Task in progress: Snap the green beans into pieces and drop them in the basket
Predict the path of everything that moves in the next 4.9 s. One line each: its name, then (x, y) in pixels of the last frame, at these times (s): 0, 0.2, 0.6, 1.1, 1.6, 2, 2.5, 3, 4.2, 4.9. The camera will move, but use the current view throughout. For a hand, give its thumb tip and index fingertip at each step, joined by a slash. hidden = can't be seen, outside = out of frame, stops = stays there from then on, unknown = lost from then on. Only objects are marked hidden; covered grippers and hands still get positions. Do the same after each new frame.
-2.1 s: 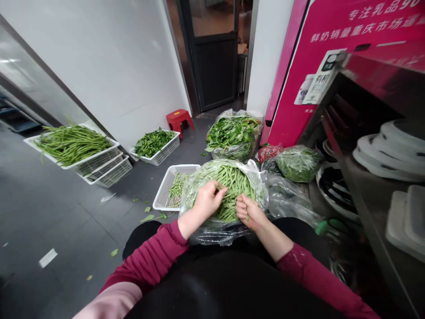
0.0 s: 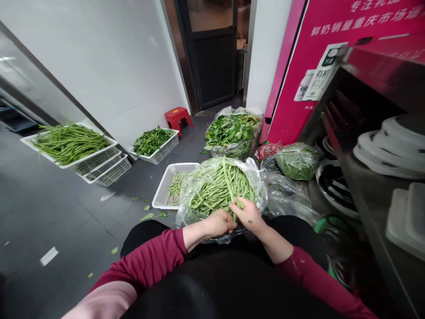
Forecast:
green bean: (229, 187) (245, 181) (240, 198) (238, 194) (247, 203) (252, 203) (243, 217) hidden hidden hidden
handful of snapped green beans: hidden hidden hidden hidden hidden hidden hidden (262, 205) (240, 211) (244, 223)
green bean: hidden hidden hidden hidden hidden hidden hidden hidden (233, 199) (234, 210)
left hand: (236, 223)/(231, 231) (225, 212)/(221, 214) (225, 172)/(229, 177) (216, 169)/(219, 174) (233, 185)/(233, 191) (236, 189)/(232, 193) (236, 203)/(229, 208) (239, 207)/(232, 208) (227, 180)/(225, 196) (233, 182)/(230, 187)
right hand: (231, 203)/(234, 207) (239, 195)/(241, 201) (240, 201)/(246, 212) (242, 194)/(245, 203) (240, 195)/(236, 207) (247, 187)/(249, 197) (234, 205)/(234, 211) (254, 189)/(258, 191) (229, 216)/(233, 217) (234, 211)/(233, 219)

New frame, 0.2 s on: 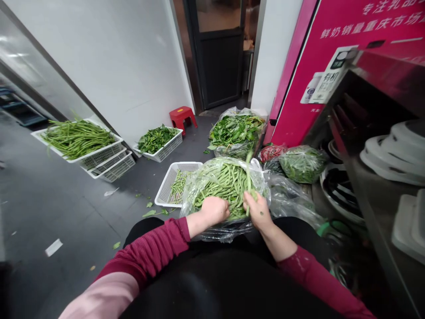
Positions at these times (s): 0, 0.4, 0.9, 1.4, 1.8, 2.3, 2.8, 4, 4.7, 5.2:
green bean: (249, 182) (243, 198) (242, 194) (250, 203) (255, 203) (246, 216) hidden hidden hidden hidden
handful of snapped green beans: hidden hidden hidden hidden hidden hidden (264, 206) (244, 211) (247, 223) (255, 209)
green bean: hidden hidden hidden hidden hidden hidden hidden (237, 199) (237, 210) (251, 204)
left hand: (228, 211)/(224, 214) (229, 172)/(233, 177) (221, 169)/(224, 174) (237, 185)/(236, 191) (240, 189)/(236, 193) (240, 203)/(232, 208) (242, 207)/(235, 208) (231, 180)/(229, 196) (237, 182)/(234, 186) (249, 211)/(248, 211)
right hand: (242, 195)/(244, 201) (244, 201)/(249, 212) (245, 194)/(248, 204) (243, 195)/(239, 207) (250, 188)/(252, 198) (237, 205)/(237, 211) (257, 190)/(261, 192) (232, 215)/(236, 217) (237, 210)/(236, 218) (246, 193)/(247, 200)

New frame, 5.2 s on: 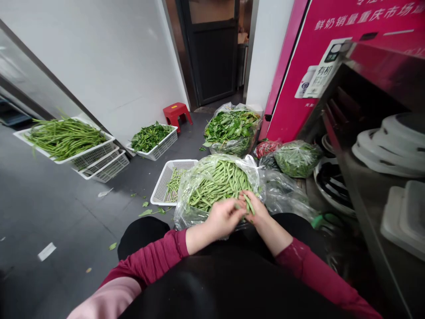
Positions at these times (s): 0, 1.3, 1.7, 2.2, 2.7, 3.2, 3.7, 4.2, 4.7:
handful of snapped green beans: (250, 206) (255, 203) (244, 212) (242, 218) (245, 211) (242, 212) (242, 214) (247, 212) (243, 218)
green bean: hidden hidden (231, 199) (225, 197) (233, 203) (231, 205) (235, 209) (233, 194) (235, 207)
left hand: (243, 209)/(242, 208) (237, 200)/(232, 200) (230, 186)/(225, 193) (220, 176)/(217, 183) (225, 185)/(226, 188) (225, 189)/(226, 193) (229, 192)/(230, 193) (223, 177)/(220, 181) (229, 210)/(226, 213)
right hand: (241, 190)/(242, 197) (246, 190)/(249, 191) (233, 199)/(232, 198) (230, 206)/(232, 208) (233, 196)/(234, 192) (231, 201)/(231, 199) (230, 199)/(227, 200) (236, 196)/(236, 200) (229, 207)/(230, 210)

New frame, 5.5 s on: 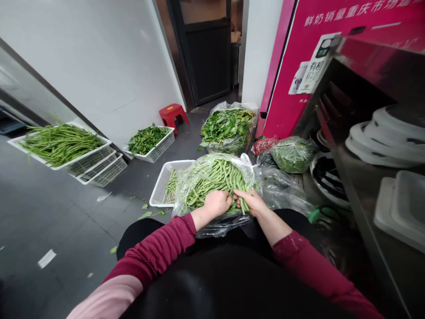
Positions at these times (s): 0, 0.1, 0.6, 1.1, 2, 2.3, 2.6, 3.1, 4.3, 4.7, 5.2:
handful of snapped green beans: (244, 205) (242, 206) (241, 211) (241, 211) (241, 208) (239, 213) (241, 219) (245, 201) (240, 214) (241, 210) (237, 210)
green bean: hidden hidden (227, 192) (225, 190) (232, 197) (233, 205) (231, 209) hidden hidden hidden hidden
left hand: (231, 197)/(228, 202) (232, 203)/(230, 208) (216, 173)/(222, 186) (217, 173)/(217, 177) (226, 188)/(223, 192) (233, 195)/(227, 204) (229, 202)/(224, 209) (227, 184)/(223, 183) (226, 173)/(225, 178) (222, 173)/(219, 173) (228, 184)/(226, 174)
right hand: (234, 191)/(236, 194) (231, 192)/(233, 196) (231, 203)/(233, 203) (229, 196)/(231, 202) (235, 191)/(236, 195) (231, 199)/(230, 204) (229, 212)/(228, 211) (239, 191)/(237, 188) (234, 207)/(229, 202) (233, 197)/(232, 199) (230, 197)/(228, 197)

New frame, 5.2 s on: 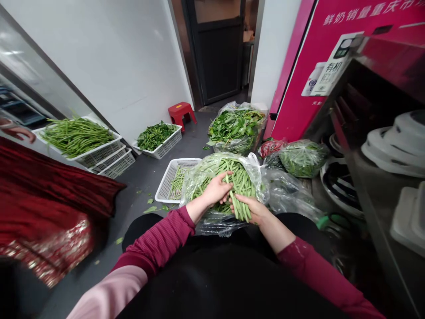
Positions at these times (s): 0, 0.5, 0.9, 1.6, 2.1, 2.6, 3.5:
handful of snapped green beans: (242, 209) (245, 211) (245, 207) (228, 188) (154, 181) hidden hidden
left hand: (234, 183)/(232, 173) (232, 177)/(233, 181) (236, 189)/(234, 197) (225, 201)/(227, 198) (210, 206)/(215, 206) (236, 204)/(231, 204) (220, 184)/(220, 182)
right hand: (235, 196)/(233, 196) (236, 200)/(233, 200) (238, 194)/(236, 196) (223, 179)/(221, 174) (189, 153)/(190, 152) (244, 194)/(246, 198) (238, 200)/(239, 205)

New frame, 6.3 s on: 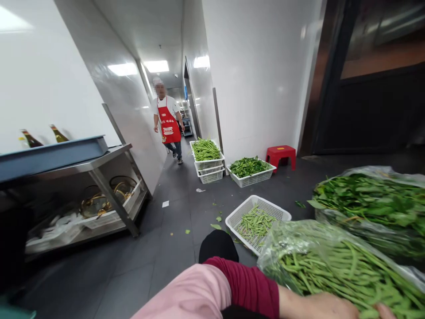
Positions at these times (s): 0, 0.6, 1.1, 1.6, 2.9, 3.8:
green bean: hidden hidden (374, 318) outside outside hidden
left hand: outside (362, 309)/(368, 314) (361, 268)/(354, 277) (380, 310)/(375, 308) (362, 286)/(353, 297) outside

